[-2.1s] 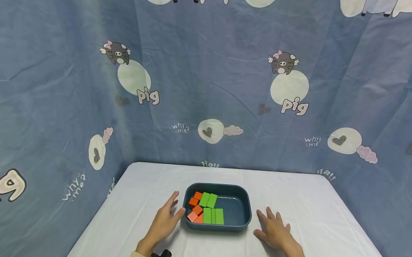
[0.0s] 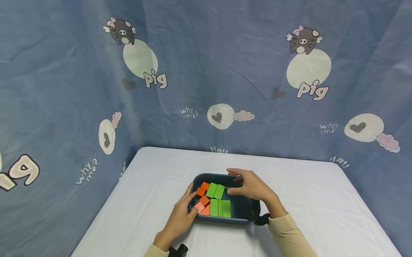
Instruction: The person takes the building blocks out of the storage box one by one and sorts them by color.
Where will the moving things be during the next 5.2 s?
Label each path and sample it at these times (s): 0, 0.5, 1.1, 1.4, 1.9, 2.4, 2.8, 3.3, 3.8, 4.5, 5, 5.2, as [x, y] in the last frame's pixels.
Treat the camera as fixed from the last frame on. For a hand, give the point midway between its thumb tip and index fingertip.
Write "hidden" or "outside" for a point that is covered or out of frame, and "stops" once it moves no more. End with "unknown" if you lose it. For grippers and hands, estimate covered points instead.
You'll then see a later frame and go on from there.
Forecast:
green rectangular block: [227, 208] [227, 208] [227, 208] [228, 207] [229, 206] [230, 205] [232, 202] [235, 198] [248, 188] [270, 188] stops
right hand: [220, 180] [218, 192] [217, 206] [219, 206] [220, 206] [221, 206] [222, 203] [226, 197] [238, 189] [260, 188] [261, 191] [261, 192]

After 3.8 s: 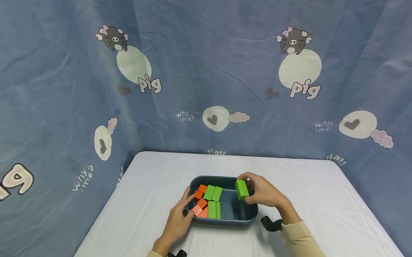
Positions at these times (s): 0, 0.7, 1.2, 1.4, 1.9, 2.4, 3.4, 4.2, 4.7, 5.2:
green rectangular block: [242, 189] [264, 188] [267, 190] [266, 191] [264, 195] stops
right hand: [234, 190] [256, 189] [258, 191] [258, 192] [257, 195] [257, 195] [256, 196] [255, 189] [255, 186] [249, 179]

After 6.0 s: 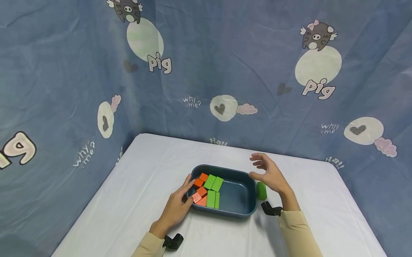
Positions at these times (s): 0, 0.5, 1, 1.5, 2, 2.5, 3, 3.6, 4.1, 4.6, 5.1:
right hand: [243, 164] [235, 163] [226, 163] [219, 166] [214, 172] [212, 175] [211, 180] [213, 183] [214, 185] stops

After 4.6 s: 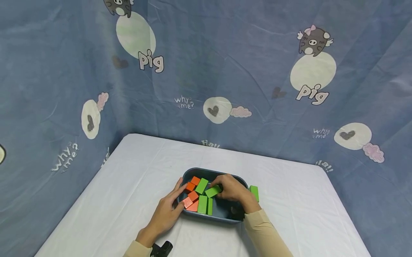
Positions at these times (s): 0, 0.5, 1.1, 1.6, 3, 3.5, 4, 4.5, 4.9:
green rectangular block: [213, 191] [213, 191] [216, 187] [222, 182] [259, 181] [266, 183] [271, 187] [270, 191] [270, 192]
right hand: [207, 191] [207, 191] [209, 187] [215, 182] [251, 181] [259, 182] [263, 186] [263, 190] [263, 191]

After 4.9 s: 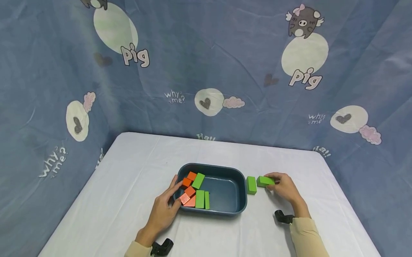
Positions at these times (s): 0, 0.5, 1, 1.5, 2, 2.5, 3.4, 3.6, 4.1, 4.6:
right hand: [259, 181] [260, 182] [259, 182] [261, 178] [263, 169] [255, 165] [234, 158] [230, 158] [219, 156] [211, 156]

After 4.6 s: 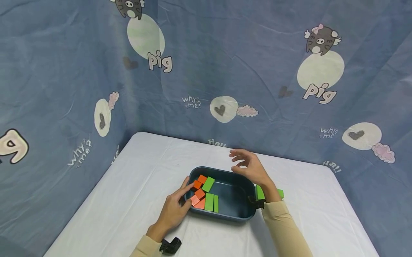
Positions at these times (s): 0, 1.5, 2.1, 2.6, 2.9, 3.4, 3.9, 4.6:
right hand: [225, 160] [205, 172] [203, 178] [204, 181] [205, 183] [206, 186] [205, 187] [205, 184]

